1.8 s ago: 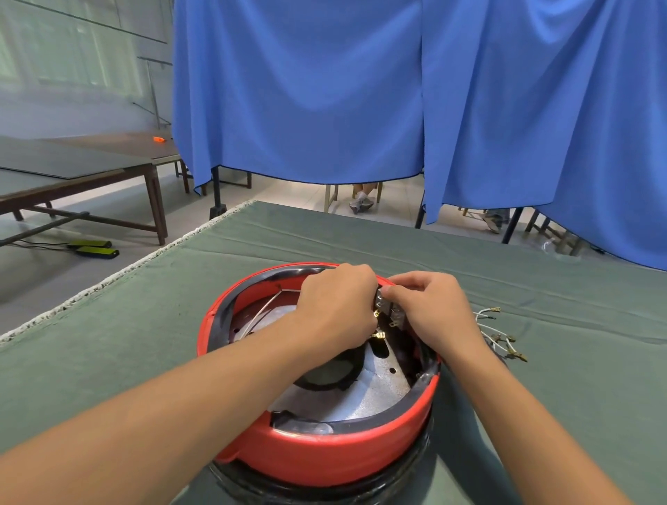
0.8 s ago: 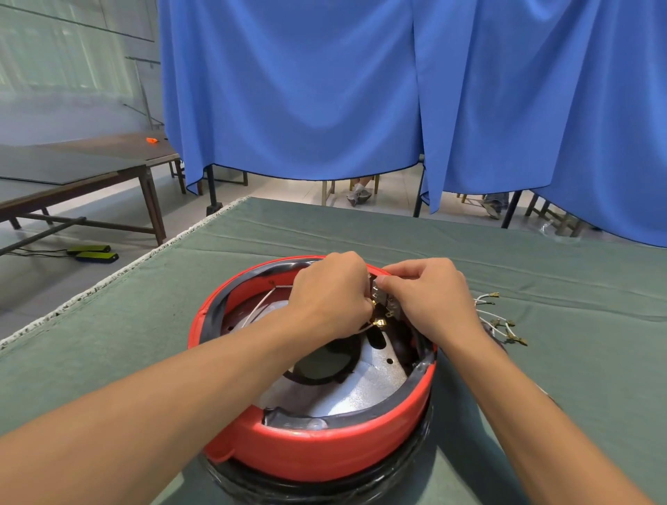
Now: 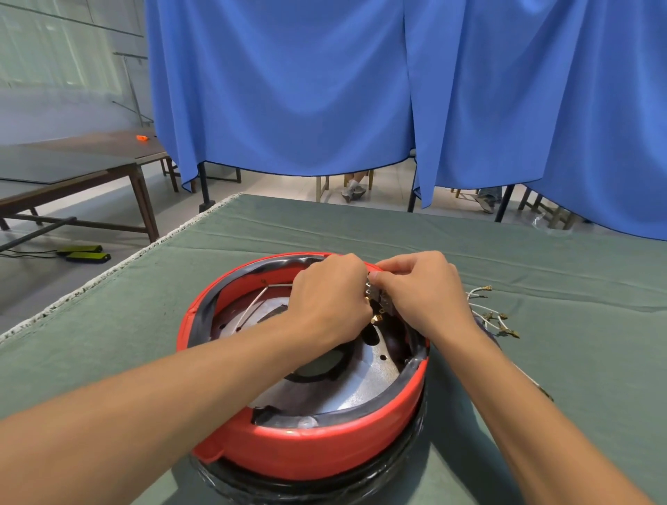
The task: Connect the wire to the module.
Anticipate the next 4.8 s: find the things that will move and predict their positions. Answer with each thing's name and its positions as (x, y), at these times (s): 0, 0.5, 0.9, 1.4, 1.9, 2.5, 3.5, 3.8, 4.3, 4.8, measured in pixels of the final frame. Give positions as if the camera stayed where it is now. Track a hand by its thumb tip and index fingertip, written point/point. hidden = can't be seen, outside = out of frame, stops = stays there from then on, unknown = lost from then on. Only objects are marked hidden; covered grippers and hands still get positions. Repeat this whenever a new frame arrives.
left hand: (356, 289)/(355, 294) (357, 284)/(349, 293) (357, 289)/(352, 299) (356, 294)/(365, 298) (354, 284)/(360, 286) (383, 300)/(374, 298) (371, 301)/(370, 307) (373, 298)/(371, 300) stops
right hand: (370, 272)/(365, 275) (370, 273)/(364, 273) (381, 271)/(367, 274) (393, 267)/(390, 275) (395, 267)/(388, 279) (391, 268)/(389, 283) (393, 269)/(395, 285) (394, 269)/(396, 288) (392, 272)/(399, 289) (398, 269)/(394, 284)

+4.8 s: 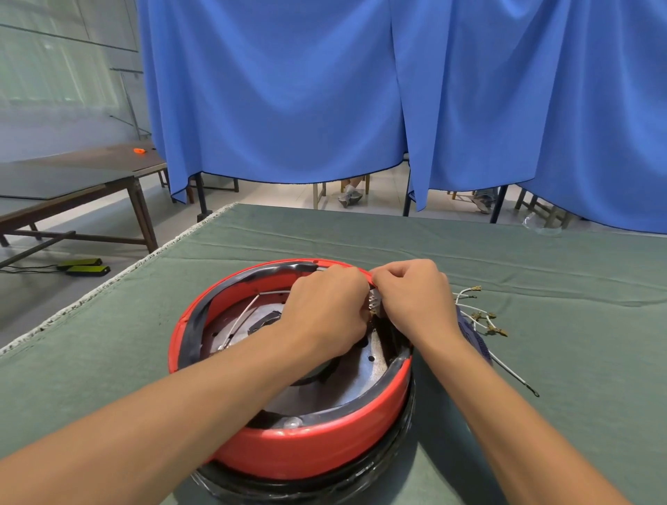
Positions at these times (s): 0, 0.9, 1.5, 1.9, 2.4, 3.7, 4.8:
branched white wire with brass terminals: hidden (441, 328) (435, 326) (441, 297) (447, 315) (441, 240) (384, 235)
left hand: (359, 297)/(360, 301) (393, 273)/(383, 289) (404, 267)/(410, 263) (382, 260)/(397, 267) (363, 259)/(381, 270) (372, 258)/(391, 261) (381, 238)/(376, 266)
right hand: (385, 273)/(382, 287) (460, 294)/(442, 283) (434, 289)/(445, 313) (444, 270)/(452, 286) (455, 272)/(453, 288) (439, 225)/(440, 260) (389, 243)/(387, 270)

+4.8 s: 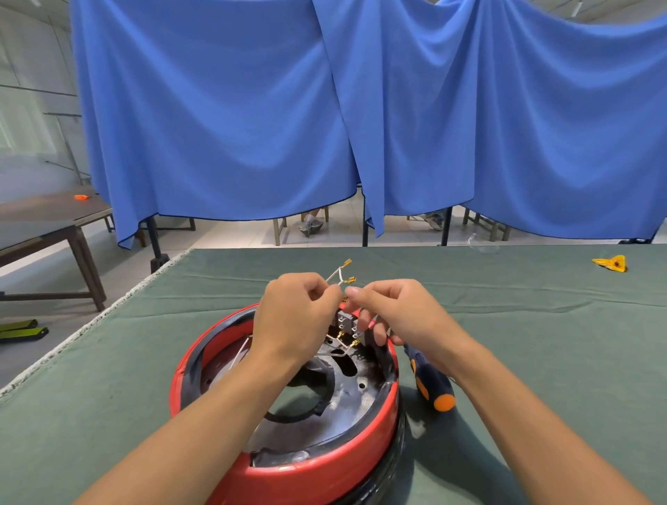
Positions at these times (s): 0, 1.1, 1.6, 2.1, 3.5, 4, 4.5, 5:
branched white wire with brass terminals: (340, 277) (423, 327) (423, 327) hidden hidden hidden hidden hidden
long white wire with ring terminal: hidden (451, 367) (453, 343) (430, 337) (289, 359) (271, 380) (301, 379) (308, 386)
left hand: (336, 281)/(334, 308) (361, 320)/(376, 300) (360, 321)/(375, 299) (362, 295)/(369, 301) (284, 299)/(290, 311) (296, 320)/(301, 326) (294, 326)/(301, 329) (302, 330)/(312, 335)
right hand: (345, 285)/(345, 311) (440, 363)/(441, 363) (441, 332)/(438, 336) (395, 327)/(399, 331) (321, 273)/(312, 274) (326, 297)/(302, 294) stops

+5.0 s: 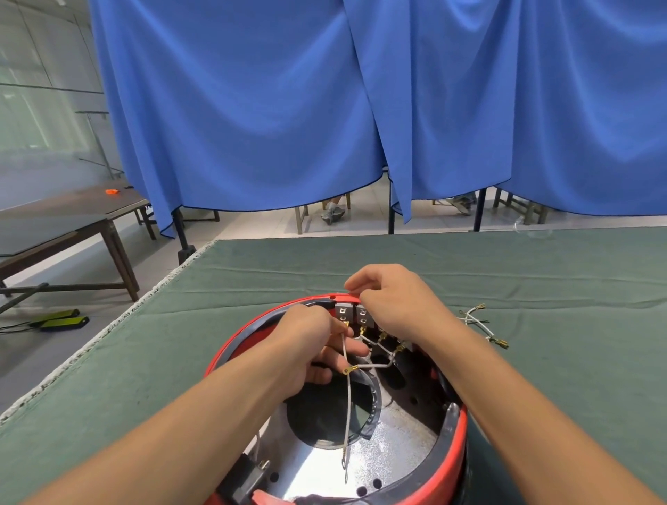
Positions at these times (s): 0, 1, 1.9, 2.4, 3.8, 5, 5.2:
red and black cooker base: (333, 414) (333, 415) (333, 414) (333, 417) (336, 399) (343, 405) (343, 405)
branched white wire with brass terminals: hidden hidden hidden hidden (483, 330) (433, 308) (426, 308)
long white wire with ring terminal: (348, 394) (347, 392) (339, 378) (345, 376) (410, 288) stops
left hand: (339, 330)/(350, 336) (337, 325)/(346, 335) (337, 318)/(345, 330) (339, 323)/(348, 327) (407, 297)/(413, 291) (383, 268)/(387, 298) (388, 278)/(392, 279)
right hand: (367, 292)/(340, 285) (360, 292)/(336, 290) (368, 295)/(338, 289) (367, 296)/(354, 284) (477, 323)/(477, 330) (426, 283)/(426, 283) (420, 289)/(420, 287)

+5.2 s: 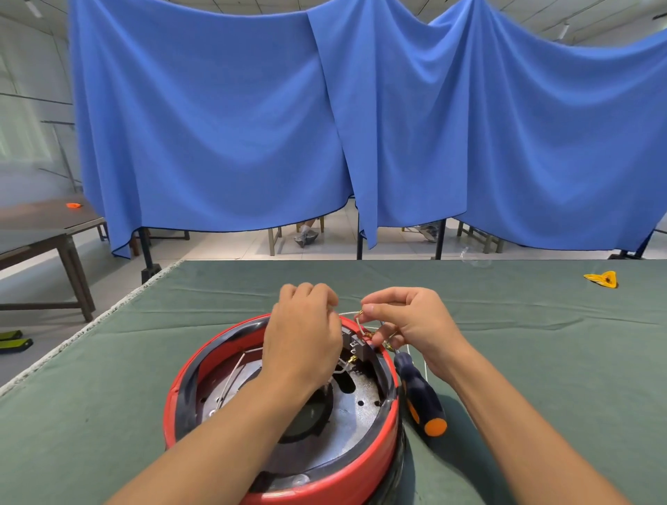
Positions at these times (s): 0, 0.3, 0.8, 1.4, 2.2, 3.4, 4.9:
red and black cooker base: (283, 414) (283, 414) (283, 414) (283, 414) (288, 420) (282, 426) (275, 429)
branched white wire with brass terminals: (367, 328) (357, 311) (346, 299) (315, 344) (301, 366) (304, 375) (301, 385)
left hand: (332, 300)/(337, 301) (348, 298)/(352, 300) (342, 300)/(343, 274) (323, 307)/(325, 319) (317, 342)/(312, 344) (315, 349)/(324, 355) (304, 337)/(316, 347)
right hand: (361, 310)/(360, 308) (357, 302)/(358, 295) (354, 300)/(353, 313) (337, 308)/(344, 320) (342, 320)/(323, 313) (336, 325)/(322, 319) (332, 324)/(322, 316)

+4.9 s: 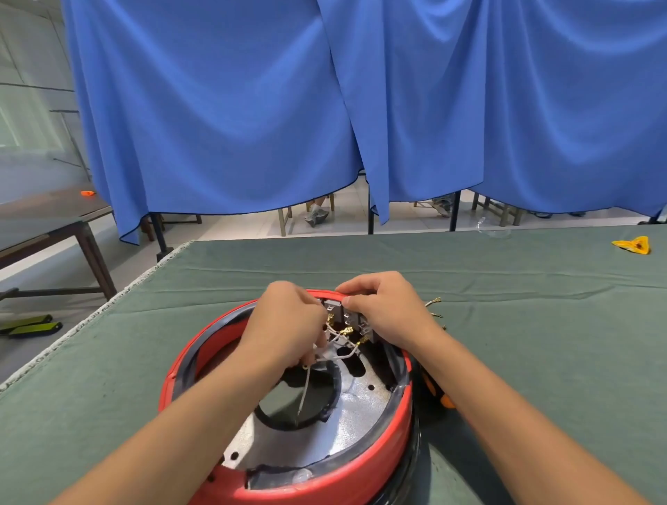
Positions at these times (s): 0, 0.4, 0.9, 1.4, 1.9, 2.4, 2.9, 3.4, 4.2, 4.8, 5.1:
branched white wire with brass terminals: (313, 359) (321, 351) (339, 340) (342, 337) (342, 333) (344, 334) (345, 334) (345, 333) (346, 332) (342, 337) (341, 340)
left hand: (314, 311)/(327, 321) (342, 318)/(338, 315) (341, 318)/(335, 319) (338, 313)/(330, 314) (338, 311)/(327, 314) (335, 312)/(330, 307) (333, 311)/(329, 308) (337, 311)/(332, 306) (332, 313)/(332, 314) (338, 309)/(333, 312) (347, 310)/(338, 317)
right hand: (343, 298)/(333, 289) (343, 299)/(333, 289) (343, 299)/(333, 288) (344, 300)/(333, 291) (339, 295)/(343, 287) (338, 296)/(345, 294) (339, 296)/(345, 296) (338, 294)/(345, 297) (363, 287)/(349, 294) (380, 268)/(350, 287) (379, 269)/(359, 287)

